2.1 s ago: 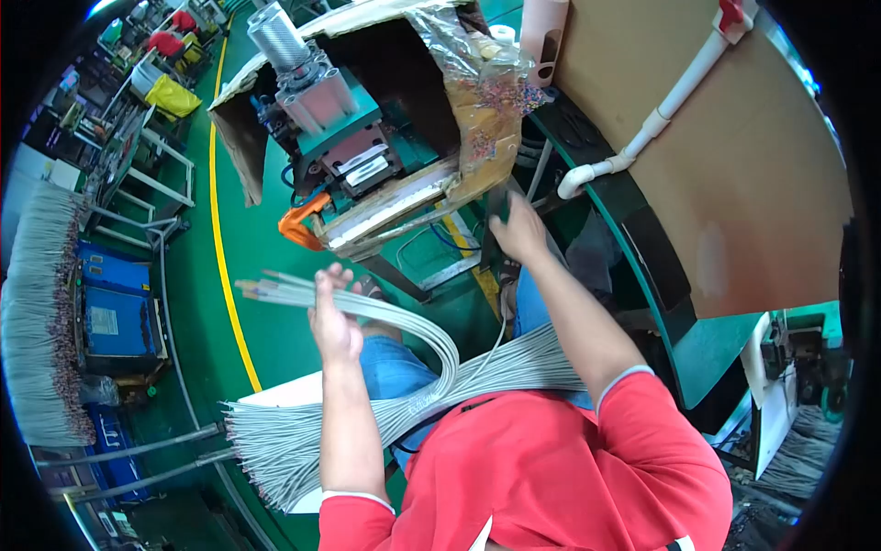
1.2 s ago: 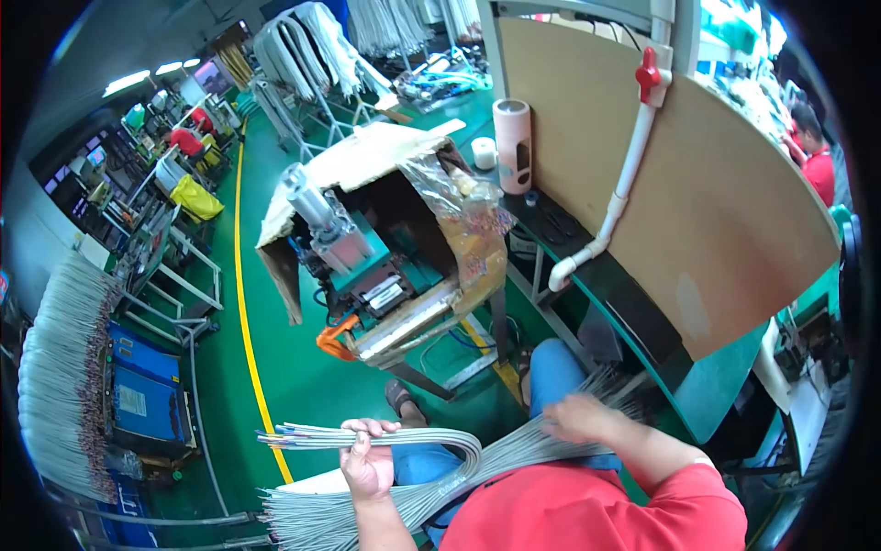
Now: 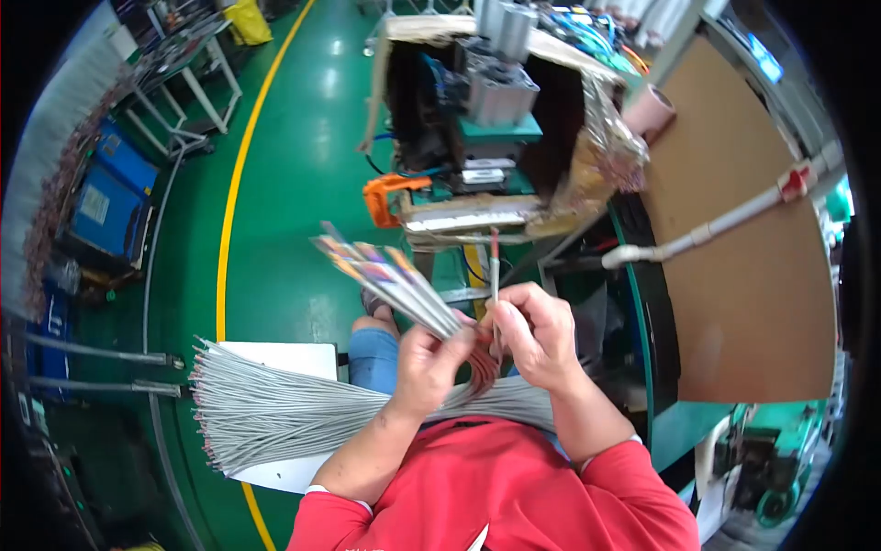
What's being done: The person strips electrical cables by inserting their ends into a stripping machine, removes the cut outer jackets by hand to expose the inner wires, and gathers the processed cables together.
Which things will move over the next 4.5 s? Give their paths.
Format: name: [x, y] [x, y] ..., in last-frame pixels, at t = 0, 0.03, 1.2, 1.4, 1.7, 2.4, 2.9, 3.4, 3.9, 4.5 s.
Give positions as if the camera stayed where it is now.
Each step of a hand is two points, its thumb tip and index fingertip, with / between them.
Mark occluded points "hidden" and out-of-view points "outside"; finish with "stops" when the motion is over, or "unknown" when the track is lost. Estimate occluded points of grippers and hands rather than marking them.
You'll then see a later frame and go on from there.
bunch of grey cables: [420, 306] [415, 306] [419, 313] [434, 359] [417, 308] [423, 316] [422, 308] [382, 285] [392, 310] [410, 304]
grey cables with coloured wire tips: [496, 292] [497, 294] [499, 332] [502, 331] [493, 350] [494, 338] [484, 341] [491, 313] [510, 249] [508, 254]
left hand: [478, 336]/[480, 333] [468, 332]/[472, 327] [465, 317]/[474, 302] [507, 372]/[514, 344] [474, 307]/[475, 299] [482, 327]/[483, 322] [479, 325]/[464, 329] [423, 287]/[418, 302] [424, 304]/[413, 315] [443, 303]/[444, 293]
right hand: [498, 309]/[499, 313] [500, 310]/[502, 315] [504, 340]/[514, 343] [504, 336]/[515, 342] [496, 359]/[510, 366] [505, 346]/[502, 360] [488, 352]/[495, 361] [493, 321]/[501, 336] [498, 199]/[497, 217] [504, 247]/[504, 262]

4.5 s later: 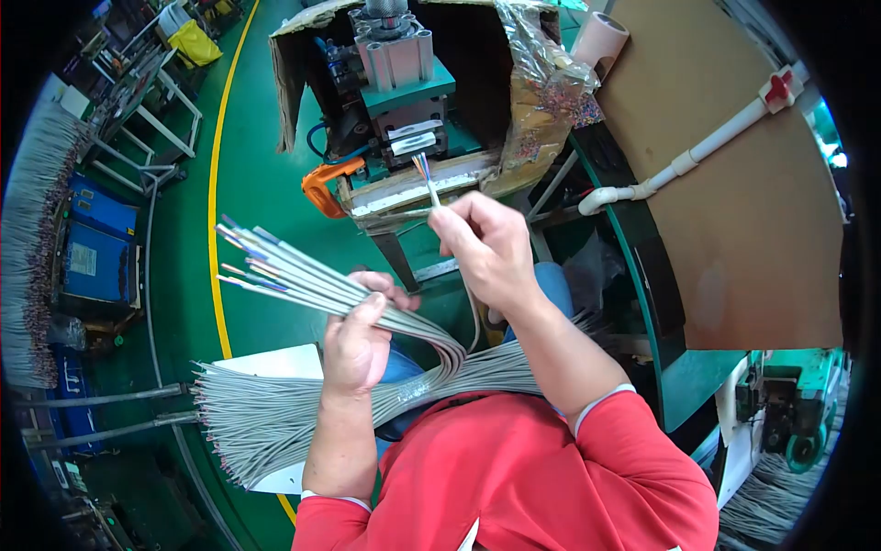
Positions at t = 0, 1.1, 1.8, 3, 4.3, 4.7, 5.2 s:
bunch of grey cables: [347, 298] [335, 303] [329, 296] [324, 315] [373, 302] [345, 312] [355, 363]
grey cables with coloured wire tips: [443, 223] [457, 301] [469, 311] [488, 249] [472, 255] [472, 293] [464, 304]
left hand: [381, 290]/[381, 278] [385, 291]/[393, 280] [386, 292]/[396, 289] [359, 295]/[358, 302] [425, 304]/[422, 288] [380, 302]/[390, 286] [439, 360]/[439, 313]
right hand: [434, 217]/[441, 232] [435, 311]/[452, 315] [446, 326]/[441, 345] [449, 244]/[455, 266] [439, 268]/[443, 276] [441, 310]/[455, 311] [434, 317]/[460, 323]

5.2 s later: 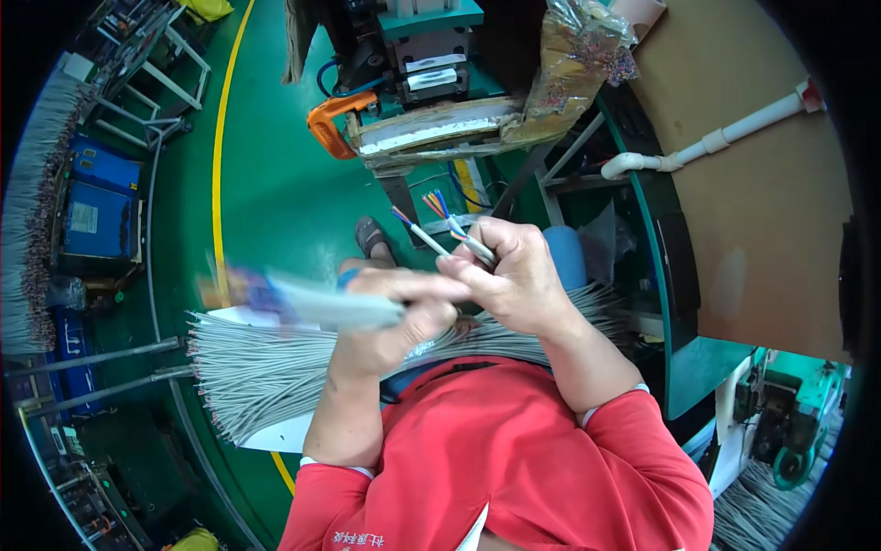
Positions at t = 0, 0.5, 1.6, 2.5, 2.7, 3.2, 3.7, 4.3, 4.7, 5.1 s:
bunch of grey cables: [351, 310] [341, 235] [342, 233] [318, 250] [324, 241] [391, 248] [342, 306] [338, 243] [330, 235] [335, 229]
grey cables with coloured wire tips: [479, 251] [480, 262] [454, 263] [481, 157] [480, 158] [475, 185] [475, 240] [480, 247] [475, 247] [463, 249]
left hand: [447, 312]/[451, 258] [391, 219]/[399, 213] [397, 227]/[391, 232] [359, 246]/[363, 241] [360, 238]/[373, 228] [460, 266]/[456, 258] [418, 300]/[433, 252] [391, 234]/[403, 232] [400, 232]/[399, 238] [389, 220]/[387, 225]
right hand: [444, 264]/[472, 273] [456, 276]/[474, 288] [442, 278]/[459, 289] [454, 99]/[456, 120] [455, 103]/[454, 120] [427, 198]/[441, 206] [446, 252]/[454, 256] [446, 264]/[448, 284] [443, 269]/[446, 279] [434, 266]/[440, 272]

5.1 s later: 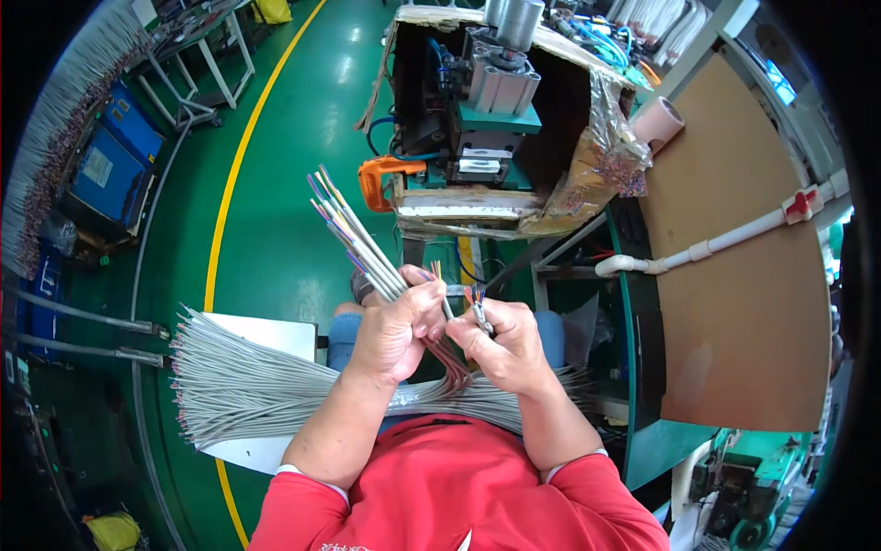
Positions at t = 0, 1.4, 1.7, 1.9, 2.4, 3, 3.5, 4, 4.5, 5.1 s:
bunch of grey cables: [383, 278] [411, 286] [426, 302] [374, 295] [380, 294] [367, 278] [385, 299] [381, 298] [381, 288] [359, 290]
grey cables with coloured wire tips: [482, 318] [519, 263] [506, 276] [500, 300] [494, 321] [499, 329] [506, 319] [502, 324] [476, 332] [524, 233]
left hand: [432, 282]/[426, 286] [449, 306]/[451, 294] [473, 312]/[471, 304] [417, 295]/[422, 286] [435, 298]/[445, 287] [418, 270]/[422, 257] [439, 302]/[441, 300] [443, 309]/[429, 312] [430, 294]/[420, 297] [396, 290]/[391, 293]
right hand: [456, 327]/[458, 333] [495, 254]/[489, 264] [474, 280]/[475, 281] [474, 308]/[478, 310] [467, 331]/[473, 336] [469, 338]/[477, 344] [476, 330]/[469, 344] [473, 337]/[467, 352] [457, 335]/[457, 344] [505, 202]/[496, 221]

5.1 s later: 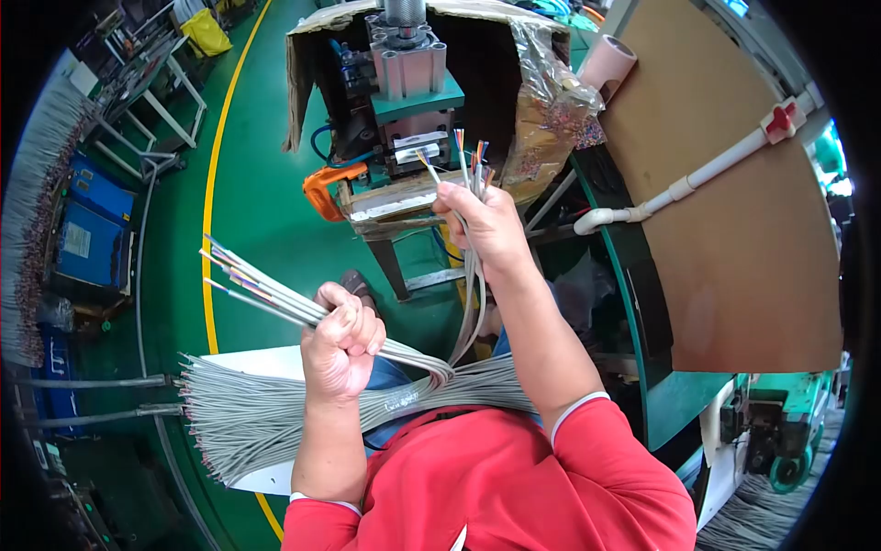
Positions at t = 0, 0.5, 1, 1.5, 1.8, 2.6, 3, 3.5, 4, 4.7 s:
bunch of grey cables: [311, 314] [342, 304] [377, 305] [325, 321] [342, 371] [338, 313] [316, 304] [334, 314] [319, 296] [300, 316]
grey cables with coloured wire tips: [474, 214] [471, 219] [452, 283] [455, 309] [462, 299] [464, 308] [457, 320] [460, 317] [461, 321] [473, 218]
left hand: [345, 306]/[344, 309] [359, 297]/[364, 282] [428, 320]/[429, 297] [365, 315]/[380, 272] [421, 372]/[431, 327] [398, 308]/[391, 305] [357, 295]/[361, 298] [392, 310]/[392, 310] [369, 286]/[370, 286] [328, 301]/[338, 301]
right hand: [445, 186]/[442, 208] [441, 184]/[439, 200] [415, 294]/[418, 285] [429, 320]/[441, 329] [431, 310]/[447, 330] [436, 329]/[438, 346] [434, 340]/[441, 353] [437, 334]/[440, 349] [434, 329]/[443, 342] [449, 190]/[444, 208]

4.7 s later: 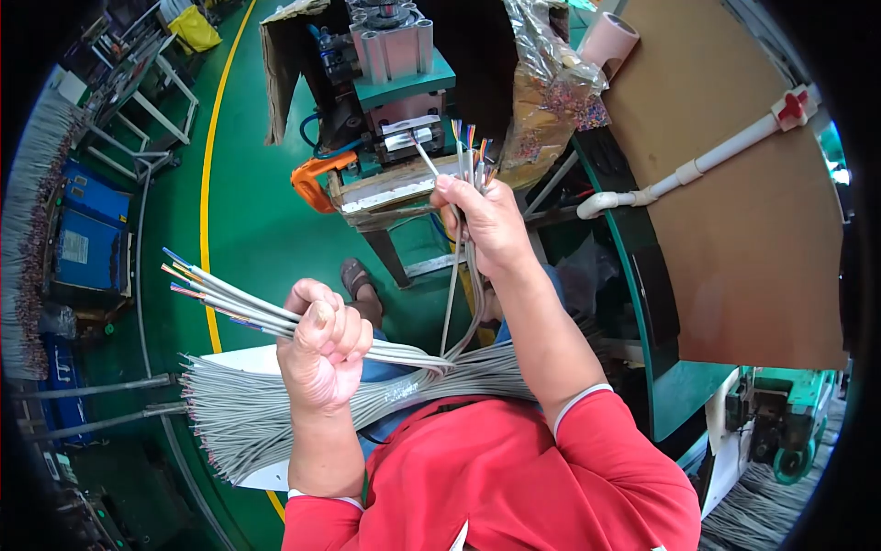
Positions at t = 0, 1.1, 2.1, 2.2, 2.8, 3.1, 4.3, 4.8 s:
bunch of grey cables: [286, 322] [375, 309] [311, 299] [308, 295] [316, 310] [318, 312] [301, 309] [293, 315]
grey cables with coloured wire tips: [469, 207] [447, 276] [463, 308] [464, 307] [463, 307] [469, 303] [483, 208] [468, 202]
left hand: [315, 305]/[326, 304] [430, 322]/[433, 302] [344, 275]/[369, 266] [343, 270]/[371, 265] [367, 292]/[376, 292] [378, 297]/[374, 302] [329, 294]/[327, 303] [328, 307]/[328, 301]
right hand: [443, 177]/[439, 197] [413, 293]/[413, 279] [428, 334]/[439, 346] [429, 333]/[440, 345] [431, 331]/[439, 341] [434, 329]/[441, 338] [451, 198]/[452, 216] [438, 175]/[438, 194]

